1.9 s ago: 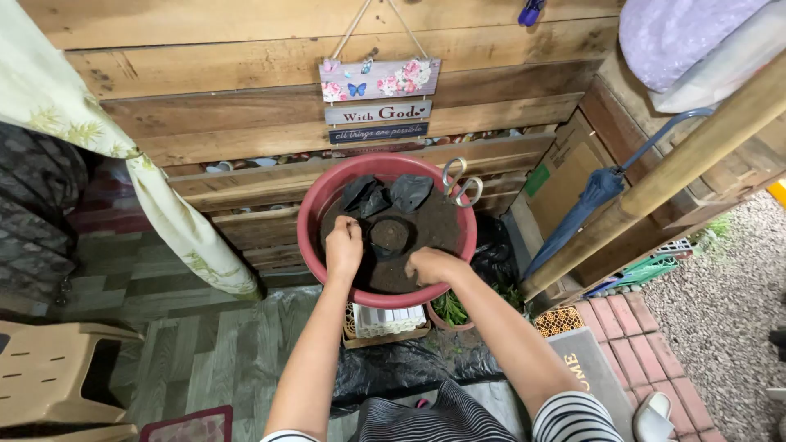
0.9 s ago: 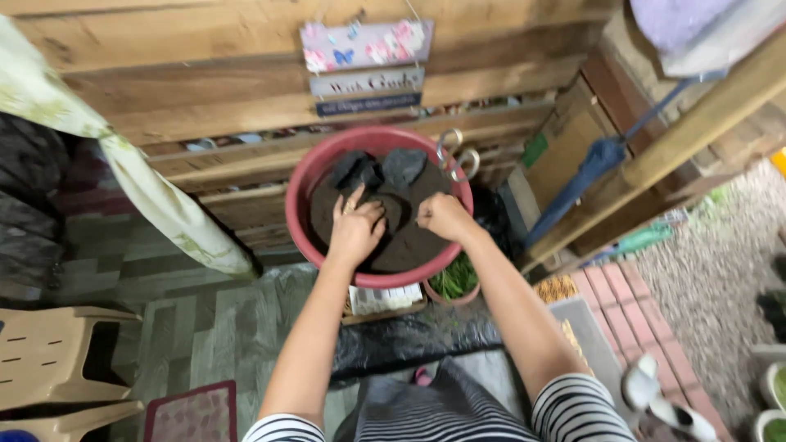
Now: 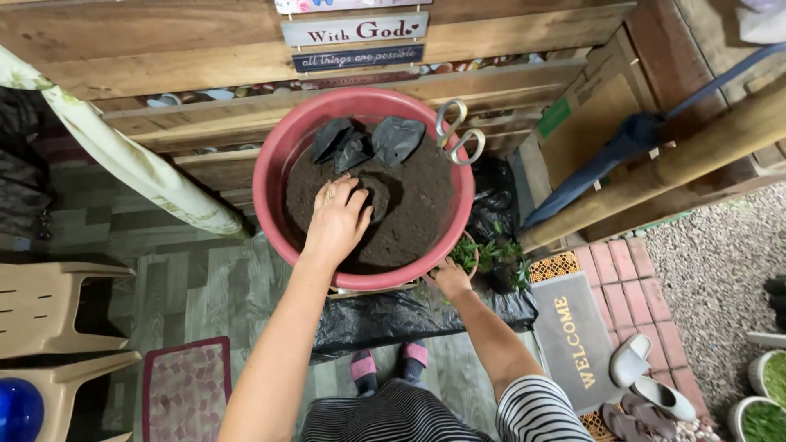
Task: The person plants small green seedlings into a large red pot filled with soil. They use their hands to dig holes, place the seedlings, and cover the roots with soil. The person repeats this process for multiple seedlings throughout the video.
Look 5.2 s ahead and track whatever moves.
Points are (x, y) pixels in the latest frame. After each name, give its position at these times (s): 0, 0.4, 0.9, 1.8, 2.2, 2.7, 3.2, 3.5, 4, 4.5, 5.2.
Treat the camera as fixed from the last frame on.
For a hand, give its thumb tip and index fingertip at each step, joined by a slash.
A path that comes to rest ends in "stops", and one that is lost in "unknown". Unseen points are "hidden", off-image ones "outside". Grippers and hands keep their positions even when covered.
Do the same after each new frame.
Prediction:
black plastic nursery bag: (371, 199) (370, 201) (372, 200) (371, 221) (369, 215) (369, 225) (373, 208) (372, 210) (373, 212) stops
small green seedling: hidden hidden (459, 259) (415, 209) (378, 191) (379, 166) (381, 169) (372, 179) (368, 186) stops
left hand: (368, 211)/(365, 193) (367, 209)/(362, 193) (364, 209)/(360, 194) (390, 238)/(369, 185) (361, 215)/(358, 198) (367, 220)/(357, 191) (356, 202)/(341, 213) (348, 204)/(345, 210) (349, 202)/(346, 209) (352, 199)/(339, 195) (358, 206)/(360, 192)
right hand: (432, 279)/(432, 275) (456, 270)/(438, 256) (467, 257)/(458, 249) (465, 204)/(449, 195) (414, 184)/(405, 147) (386, 179)/(380, 161) (394, 178)/(380, 153) (384, 187)/(369, 163) (381, 188)/(375, 180) (393, 194)/(383, 171) (392, 202)/(383, 197)

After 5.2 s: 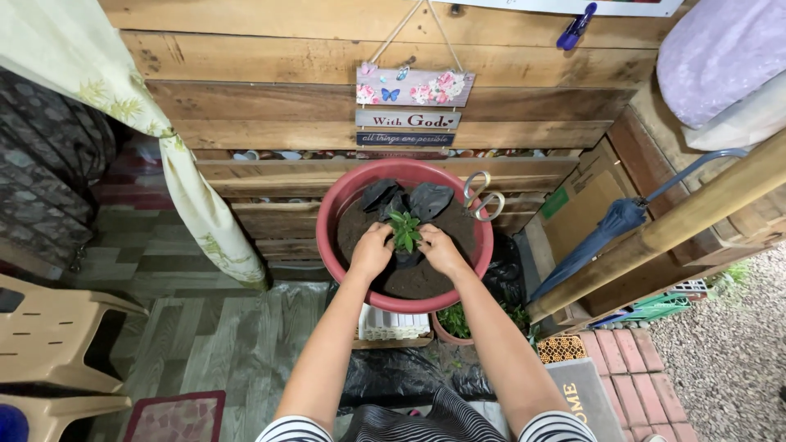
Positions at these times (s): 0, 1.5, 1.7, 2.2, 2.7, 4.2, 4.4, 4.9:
black plastic nursery bag: (405, 253) (406, 254) (407, 255) (405, 255) (405, 255) (401, 238) (389, 239) (413, 246)
small green seedling: (404, 231) (405, 232) (407, 231) (404, 233) (405, 232) (411, 219) (410, 210) (411, 223)
left hand: (393, 242)/(395, 231) (395, 244)/(396, 231) (395, 238)/(400, 230) (390, 235)/(395, 225) (392, 235)/(395, 229) (382, 247)/(388, 238) (375, 246)/(386, 236) (395, 250)/(395, 231)
right hand: (417, 245)/(411, 240) (426, 243)/(414, 231) (422, 246)/(412, 234) (432, 250)/(426, 236) (431, 280)/(426, 269) (397, 262)/(391, 262) (390, 235)/(385, 234) (450, 236)/(440, 227)

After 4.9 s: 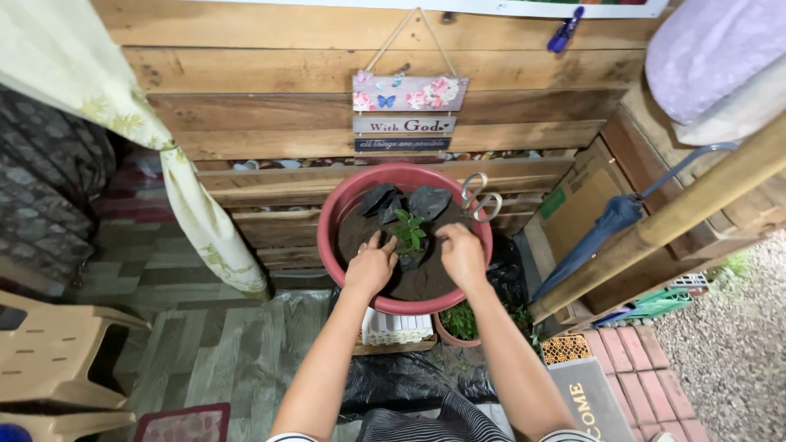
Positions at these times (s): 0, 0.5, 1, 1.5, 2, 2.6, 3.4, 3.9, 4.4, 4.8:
left hand: (394, 257)/(394, 238) (394, 232)/(393, 229) (386, 236)/(381, 237) (385, 239)/(368, 240) (384, 239)/(379, 242) (385, 243)/(383, 243) (389, 243)/(388, 237) (387, 243)/(391, 231) (387, 243)/(393, 233) (388, 253)/(388, 233)
right hand: (448, 242)/(438, 233) (426, 242)/(428, 225) (430, 243)/(428, 247) (422, 243)/(425, 252) (426, 241)/(426, 248) (415, 247)/(410, 235) (410, 245)/(402, 238) (398, 243)/(396, 235) (402, 241)/(404, 234) (416, 252)/(406, 232)

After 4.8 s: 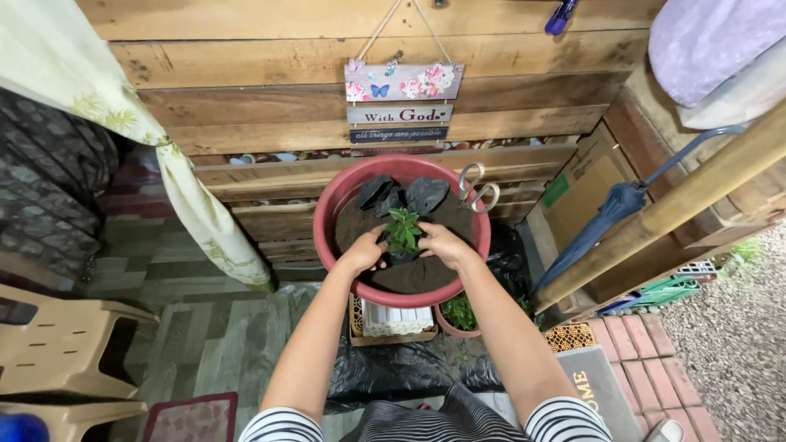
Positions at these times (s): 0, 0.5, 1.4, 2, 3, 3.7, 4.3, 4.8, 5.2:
left hand: (388, 245)/(388, 225) (395, 248)/(389, 224) (394, 239)/(387, 222) (393, 237)/(389, 222) (381, 229)/(367, 225) (373, 212)/(378, 218) (375, 229)/(368, 227) (377, 218)/(363, 223) (383, 228)/(370, 230)
right hand: (416, 243)/(407, 224) (409, 247)/(405, 222) (410, 236)/(408, 222) (410, 233)/(406, 223) (414, 230)/(413, 218) (421, 229)/(413, 220) (414, 229)/(421, 231) (417, 223)/(425, 226) (416, 234)/(422, 242)

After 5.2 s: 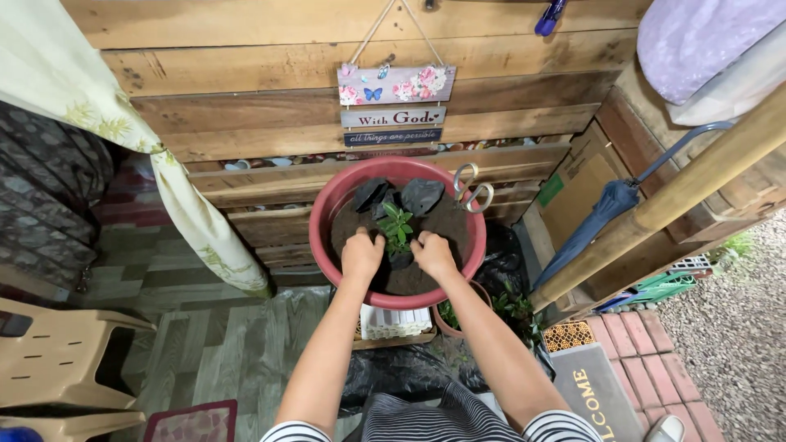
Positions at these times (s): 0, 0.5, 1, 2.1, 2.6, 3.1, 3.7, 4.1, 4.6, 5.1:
black plastic nursery bag: (397, 250) (399, 246) (399, 246) (525, 317) (497, 360) (499, 343) stops
small green seedling: (395, 225) (397, 226) (396, 225) (532, 324) (494, 356) (496, 341) stops
black plastic nursery bag: (383, 204) (383, 204) (383, 204) (383, 204) (383, 204) (383, 204) (383, 204) (389, 213) (390, 233) (395, 242)
left hand: (380, 235)/(367, 237) (381, 233)/(369, 236) (377, 234)/(371, 236) (369, 230)/(359, 224) (374, 236)/(362, 225) (378, 236)/(378, 235) (370, 234)/(363, 239) (373, 225)/(367, 220) (367, 236)/(366, 222) (372, 242)/(375, 241)
right hand: (413, 240)/(420, 247) (415, 236)/(422, 238) (415, 243)/(416, 255) (560, 328)/(554, 335) (511, 357)/(506, 363) (515, 335)/(514, 331) (440, 204)/(438, 195) (395, 227)/(394, 220) (402, 255)/(399, 246) (413, 260)/(400, 244)

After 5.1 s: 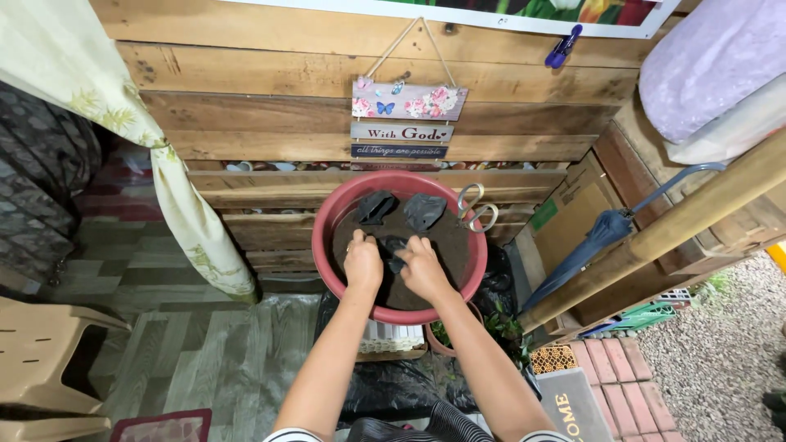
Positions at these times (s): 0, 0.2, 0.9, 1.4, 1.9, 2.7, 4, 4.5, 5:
black plastic nursery bag: (392, 250) (390, 232) (360, 218) (364, 224) (402, 245) (403, 257) stops
left hand: (370, 249)/(372, 248) (366, 242)/(368, 235) (333, 226)/(340, 215) (340, 227)/(346, 221) (376, 244)/(383, 240) (389, 261)/(399, 239) (389, 258)/(397, 244) (390, 259)/(394, 238) (386, 255)/(393, 237)
right hand: (409, 268)/(398, 252) (429, 253)/(420, 231) (352, 267)/(346, 247) (403, 270)/(393, 262) (406, 306)/(395, 283) (398, 248)/(401, 233) (418, 306)/(411, 278) (402, 238)/(403, 233) (417, 248)/(421, 248)

